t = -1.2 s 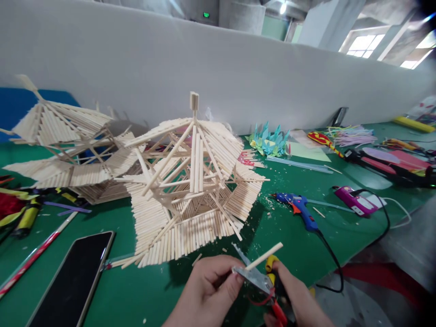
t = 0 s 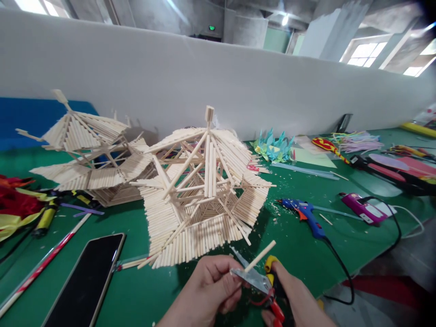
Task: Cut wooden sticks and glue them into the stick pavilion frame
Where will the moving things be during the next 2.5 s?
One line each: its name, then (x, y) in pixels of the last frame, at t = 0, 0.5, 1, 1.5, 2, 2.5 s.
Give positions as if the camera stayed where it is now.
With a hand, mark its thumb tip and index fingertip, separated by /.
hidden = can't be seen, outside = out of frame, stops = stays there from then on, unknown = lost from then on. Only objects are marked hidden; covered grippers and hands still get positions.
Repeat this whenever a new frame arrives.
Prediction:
red and yellow scissors: (270, 292) (284, 263) (281, 257) stops
wooden stick: (253, 263) (233, 253) (250, 260) (251, 264) (254, 278) (206, 268)
left hand: (244, 272)/(245, 289) (228, 269)/(228, 281) (241, 271)/(248, 274) (241, 277)/(246, 275) (240, 284)/(245, 282) (220, 283)/(225, 281)
right hand: (266, 312)/(259, 279) (291, 274)/(283, 253) (281, 265)/(273, 243) (267, 266)/(260, 245) (276, 275)/(269, 277) (279, 292)/(277, 303)

